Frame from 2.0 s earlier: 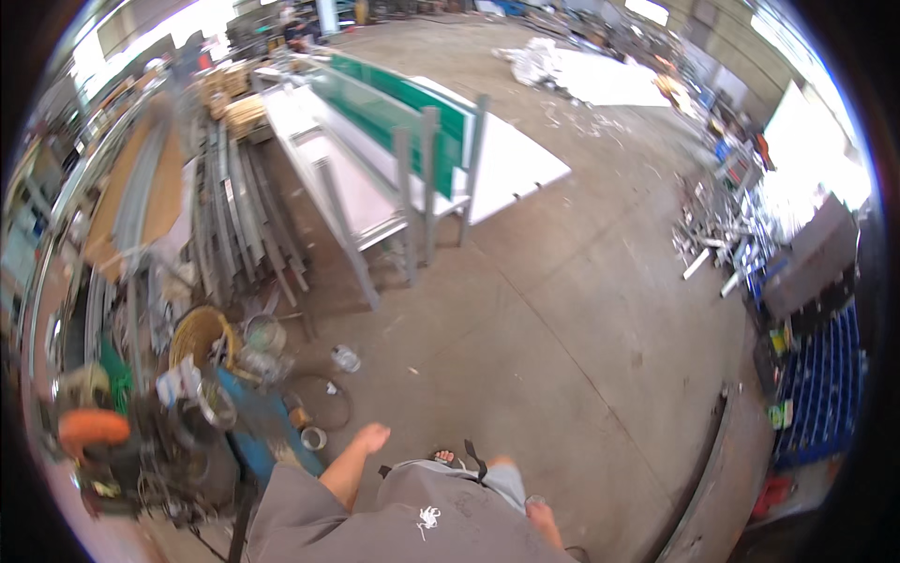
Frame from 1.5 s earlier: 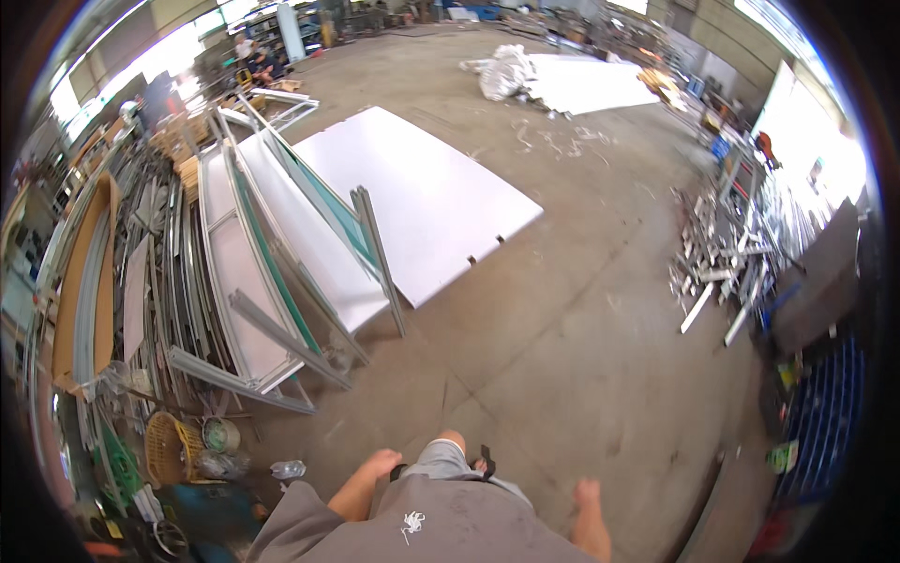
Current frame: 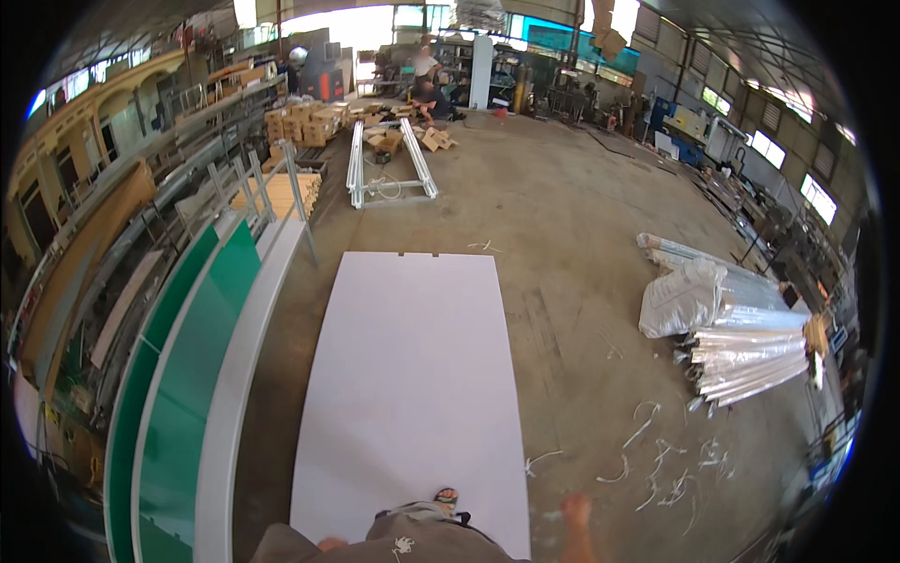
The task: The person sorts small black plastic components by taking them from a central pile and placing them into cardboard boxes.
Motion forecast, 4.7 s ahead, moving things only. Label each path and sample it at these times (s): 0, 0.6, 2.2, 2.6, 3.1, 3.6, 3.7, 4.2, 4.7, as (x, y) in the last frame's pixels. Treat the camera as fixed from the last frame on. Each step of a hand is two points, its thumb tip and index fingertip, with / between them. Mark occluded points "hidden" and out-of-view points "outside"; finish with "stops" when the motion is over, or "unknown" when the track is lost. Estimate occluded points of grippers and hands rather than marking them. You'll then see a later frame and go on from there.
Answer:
left hand: (350, 514)/(345, 518) (430, 296)/(427, 304) (473, 142)/(470, 146) (471, 123)/(468, 125) (471, 129)/(469, 132) (468, 104)/(467, 106) (470, 109)/(469, 111) (466, 109)/(465, 111) (459, 97)/(459, 99)
right hand: (558, 504)/(557, 507) (564, 329)/(564, 335) (523, 150)/(523, 152) (513, 138)/(513, 139) (501, 115)/(501, 117) (501, 120)/(502, 121) (500, 113)/(500, 115) (490, 107)/(490, 108) (488, 106)/(488, 107)

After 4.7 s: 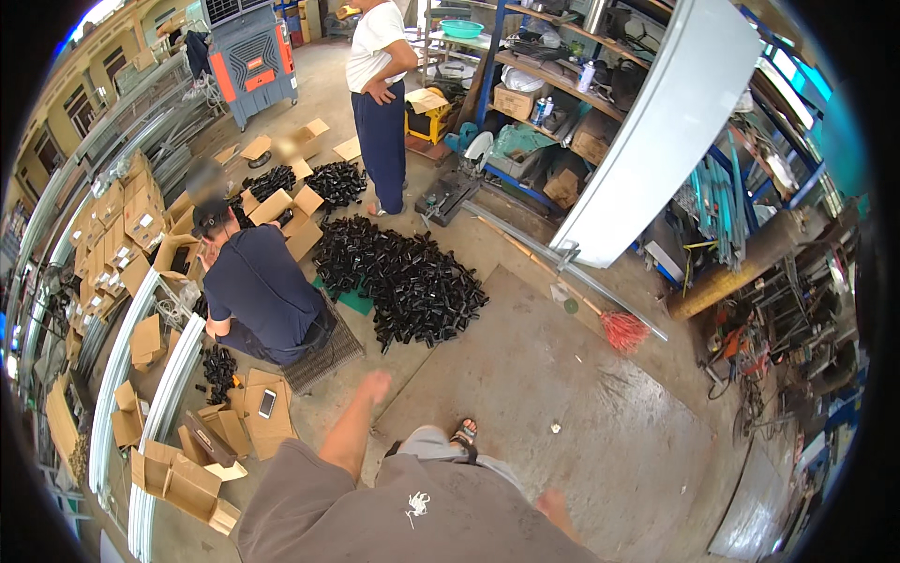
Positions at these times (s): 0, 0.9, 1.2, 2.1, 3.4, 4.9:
left hand: (388, 382)/(385, 383) (456, 204)/(454, 208) (475, 262)/(476, 272) (450, 197)/(453, 202) (404, 132)/(402, 134) (401, 134)/(403, 134)
right hand: (538, 490)/(536, 491) (575, 268)/(577, 267) (557, 184)/(554, 187) (513, 155)/(517, 157) (467, 124)/(470, 128) (412, 86)/(414, 88)

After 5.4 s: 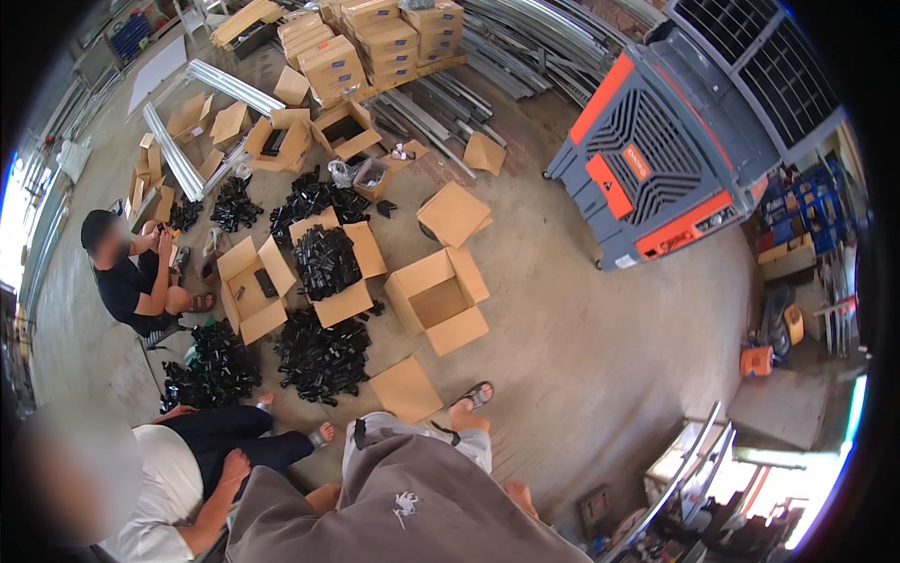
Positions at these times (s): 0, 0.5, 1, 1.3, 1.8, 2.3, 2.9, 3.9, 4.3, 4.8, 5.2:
left hand: (268, 449)/(268, 449) (465, 389)/(466, 392) (508, 308)/(511, 312) (533, 277)/(537, 281) (514, 208)/(518, 216) (452, 145)/(441, 169) (414, 165)/(417, 178) (384, 208)/(385, 207) (377, 207)/(373, 204) (340, 169)/(336, 166) (333, 153)/(329, 154)
right hand: (513, 483)/(507, 488) (657, 323)/(655, 327) (624, 233)/(624, 236) (589, 164)/(588, 166) (517, 95)/(520, 100) (473, 107)/(484, 112) (407, 107)/(410, 105) (364, 163)/(362, 166) (373, 157)/(370, 159) (372, 169)/(371, 169) (384, 209)/(385, 210)

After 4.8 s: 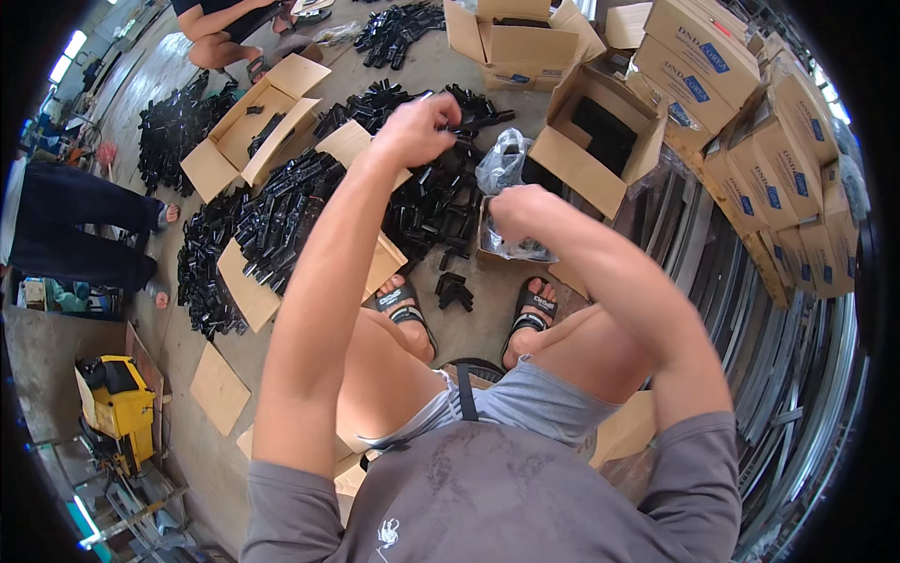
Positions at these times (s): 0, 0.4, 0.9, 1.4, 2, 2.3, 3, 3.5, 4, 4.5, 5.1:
black T-shaped pipe joint half: (453, 124) (435, 87) (397, 89) (461, 84) (473, 85) (469, 81) (437, 75) (406, 86) (410, 80) (455, 58) (490, 63)
black L-shaped joint piece: (453, 289) (449, 288) (465, 135) (497, 114) (512, 97) (511, 99) (462, 84) (428, 92) (437, 83) (476, 64) (510, 69)
small metal bolt: hidden hidden hidden hidden hidden hidden hidden hidden (527, 157) (497, 58) (510, 71)
left hand: (445, 145)/(452, 129) (438, 92)/(435, 80) (411, 90)/(408, 79) (470, 93)/(483, 89) (492, 105)/(493, 89) (486, 92)/(496, 91) (450, 78)/(460, 92) (417, 82)/(423, 94) (421, 79)/(430, 88) (454, 65)/(470, 65) (500, 80)/(499, 68)
right hand: (505, 231)/(507, 226) (455, 280)/(456, 279) (458, 137)/(464, 144) (498, 111)/(480, 120) (524, 97)/(525, 80) (532, 96)/(534, 83) (539, 112)/(534, 116) (522, 194)/(527, 188) (530, 171)/(529, 167) (509, 63)/(512, 56) (517, 77)/(518, 69)

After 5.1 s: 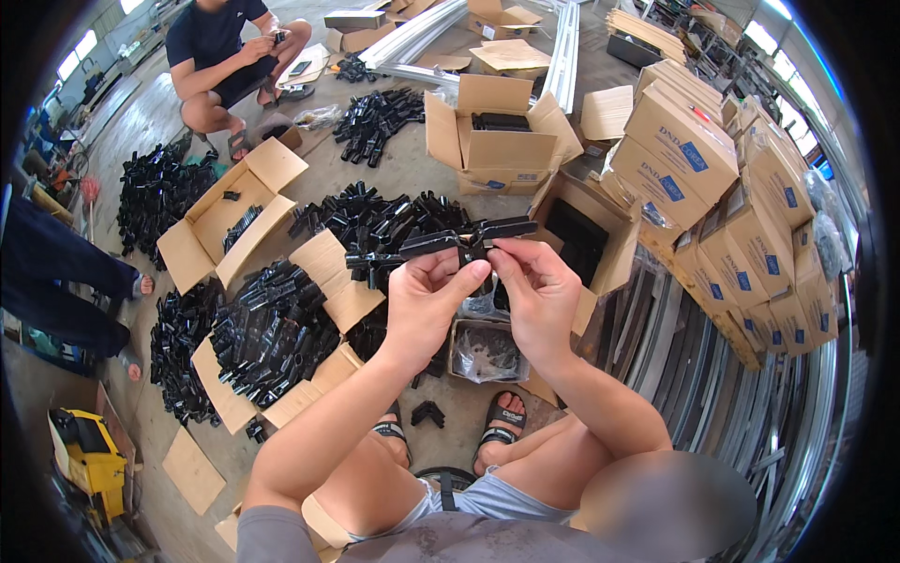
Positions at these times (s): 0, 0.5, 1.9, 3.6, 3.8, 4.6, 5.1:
black T-shaped pipe joint half: (468, 238) (463, 241) (453, 260) (386, 225) (405, 228) (459, 229) (454, 228)
small metal nut: hidden hidden hidden hidden (447, 249) (475, 255) (471, 254)
left hand: (478, 264)/(477, 243) (484, 266)/(475, 248) (475, 276)/(447, 264) (368, 237)/(379, 233) (392, 239)/(392, 234) (466, 259)/(448, 242) (462, 256)/(446, 240)
right hand: (495, 255)/(496, 243) (493, 254)/(487, 246) (482, 272)/(473, 268) (478, 344)/(477, 344) (452, 251)/(450, 245) (483, 248)/(486, 237) (479, 245)/(480, 232)

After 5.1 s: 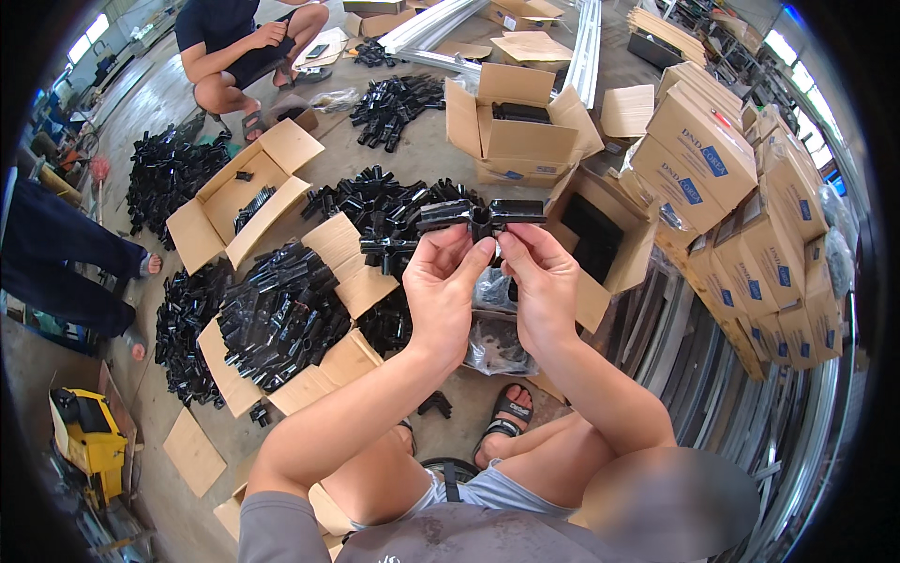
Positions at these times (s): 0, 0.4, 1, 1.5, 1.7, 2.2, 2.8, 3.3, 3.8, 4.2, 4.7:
black T-shaped pipe joint half: (481, 217) (486, 220) (485, 220) (482, 217) (483, 218) (492, 222) (495, 223) (506, 225) (513, 230) (514, 233) (504, 238)
black L-shaped joint piece: (501, 222) (506, 225) (505, 226) (502, 221) (503, 223) (511, 227) hidden hidden hidden hidden (532, 245)
right hand: (505, 236)/(506, 223) (508, 235)/(510, 224) (504, 239)/(504, 235) (505, 238)/(506, 229) (504, 237)/(503, 228) (510, 241)/(509, 230) (508, 247)/(514, 236) (513, 254)/(525, 234) (513, 262)/(530, 247) (515, 264)/(531, 250) (546, 251)/(552, 235)

